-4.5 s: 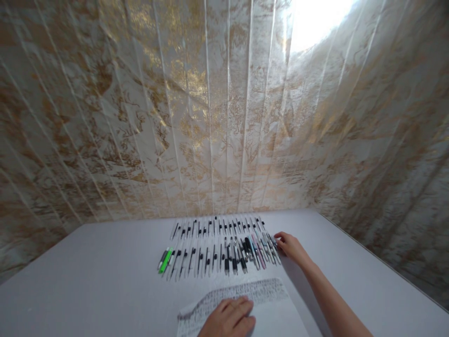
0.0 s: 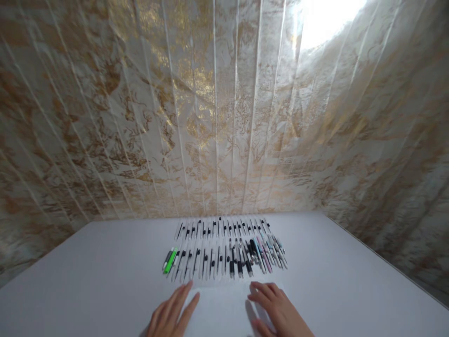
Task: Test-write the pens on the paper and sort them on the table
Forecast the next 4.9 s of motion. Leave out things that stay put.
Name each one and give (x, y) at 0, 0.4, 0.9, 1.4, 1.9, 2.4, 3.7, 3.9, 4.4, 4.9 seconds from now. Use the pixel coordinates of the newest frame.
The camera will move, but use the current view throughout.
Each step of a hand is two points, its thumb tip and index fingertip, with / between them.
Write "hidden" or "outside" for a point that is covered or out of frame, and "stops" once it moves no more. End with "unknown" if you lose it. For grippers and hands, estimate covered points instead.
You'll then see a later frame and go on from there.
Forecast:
white paper sheet with scribbles on one side: (223, 313) (240, 294) stops
clear gel pen with black ends: (177, 230) hidden hidden hidden (166, 217) hidden (234, 279) (234, 281) (229, 276) (234, 273)
thin black ink refill: (180, 230) hidden hidden hidden hidden hidden (255, 254) (252, 258) hidden hidden
left hand: (197, 331)/(200, 290) (181, 225)/(178, 221) (179, 226)/(176, 222) (176, 228)/(173, 224) (174, 224)/(172, 223) unknown
right hand: (255, 319)/(248, 298) (259, 247)/(254, 244) (274, 244)/(268, 244) (270, 247)/(264, 246) (271, 244)/(264, 243) (265, 243)/(258, 244) (275, 228)/(277, 238) (266, 235)/(268, 244) (232, 278)/(236, 277) (250, 261)/(245, 264)

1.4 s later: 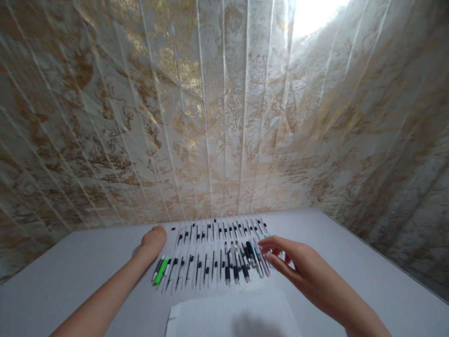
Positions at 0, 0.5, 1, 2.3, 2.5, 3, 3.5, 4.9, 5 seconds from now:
clear gel pen with black ends: hidden (156, 223) hidden (227, 293) (227, 297) (220, 293) (227, 288) (221, 286) (223, 287)
right hand: (266, 254)/(259, 252) (267, 251)/(259, 249) (260, 249)/(253, 251) (270, 234)/(273, 244) (261, 242)/(263, 252) (224, 295)/(228, 293) (244, 272)/(239, 275) (237, 279)/(246, 294) (237, 281)/(247, 295)

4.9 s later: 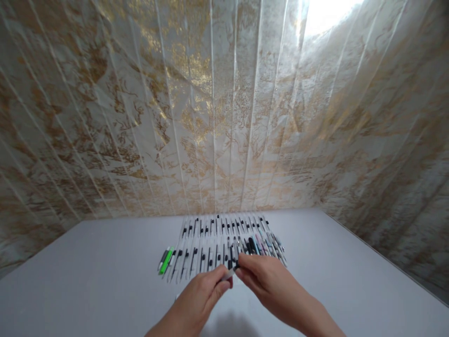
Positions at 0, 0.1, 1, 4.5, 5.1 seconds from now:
clear gel pen with black ends: (227, 275) (228, 277) (229, 278) (247, 295) (244, 295)
left hand: (231, 281)/(231, 296) (232, 283)/(232, 298) (233, 283)/(233, 298) outside/(234, 332) outside/(235, 333)
right hand: (241, 271)/(250, 284) (242, 273)/(252, 286) (237, 264)/(245, 278) (225, 293)/(229, 302) (224, 295)/(230, 303)

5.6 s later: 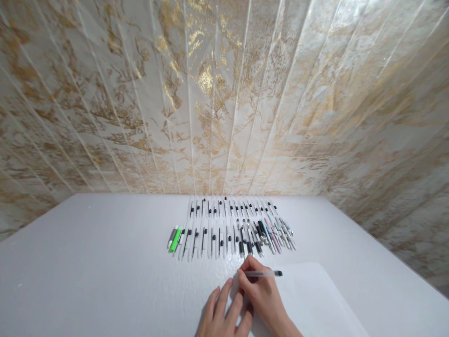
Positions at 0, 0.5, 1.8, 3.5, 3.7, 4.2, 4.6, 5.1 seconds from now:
clear gel pen with black ends: (262, 273) (260, 275) (291, 271) (285, 201) (286, 202) (328, 196) stops
left hand: (242, 315)/(248, 307) (243, 315)/(248, 305) (238, 306)/(248, 290) unknown
right hand: (238, 271)/(245, 281) (238, 273)/(244, 281) (260, 251)/(260, 250) (278, 209)/(280, 205) (279, 206)/(282, 204) (292, 202)/(285, 194) (306, 205)/(296, 196) (307, 207)/(295, 199)

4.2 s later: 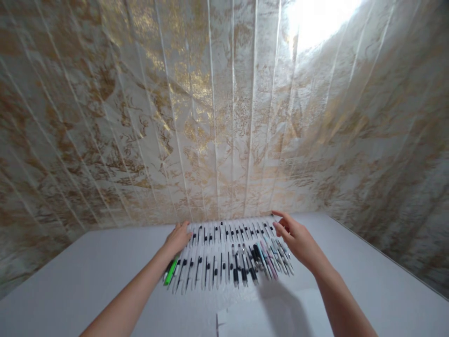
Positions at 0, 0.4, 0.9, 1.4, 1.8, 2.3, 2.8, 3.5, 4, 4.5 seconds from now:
clear gel pen with black ends: hidden hidden hidden hidden hidden hidden (177, 217) (183, 220) (188, 220) (239, 276)
right hand: (274, 223)/(270, 215) (285, 225)/(279, 217) (286, 227)/(279, 220) (283, 229)/(275, 224) (278, 231)/(270, 227) (277, 231)/(269, 227) (278, 231)/(270, 226) (276, 233)/(268, 228) (269, 234)/(261, 229) (234, 263)/(235, 264)

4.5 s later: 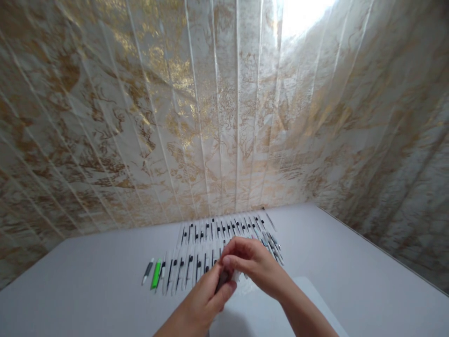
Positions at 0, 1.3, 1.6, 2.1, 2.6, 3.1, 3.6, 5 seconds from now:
clear gel pen with black ends: (226, 274) (211, 299) (215, 274) (220, 277) (222, 279) (221, 282) (222, 283) (214, 284)
left hand: (238, 277)/(234, 280) (218, 254)/(217, 262) (229, 266)/(225, 275) (233, 282)/(233, 283) (227, 295)/(230, 285) (223, 296)/(230, 281) (222, 297)/(227, 289) (230, 269)/(230, 276)
right hand: (220, 262)/(222, 261) (220, 272)/(221, 273) (238, 256)/(233, 257) (230, 271)/(226, 275) (224, 273)/(227, 280) (219, 271)/(223, 282) (217, 262)/(228, 288) (227, 294)/(223, 293)

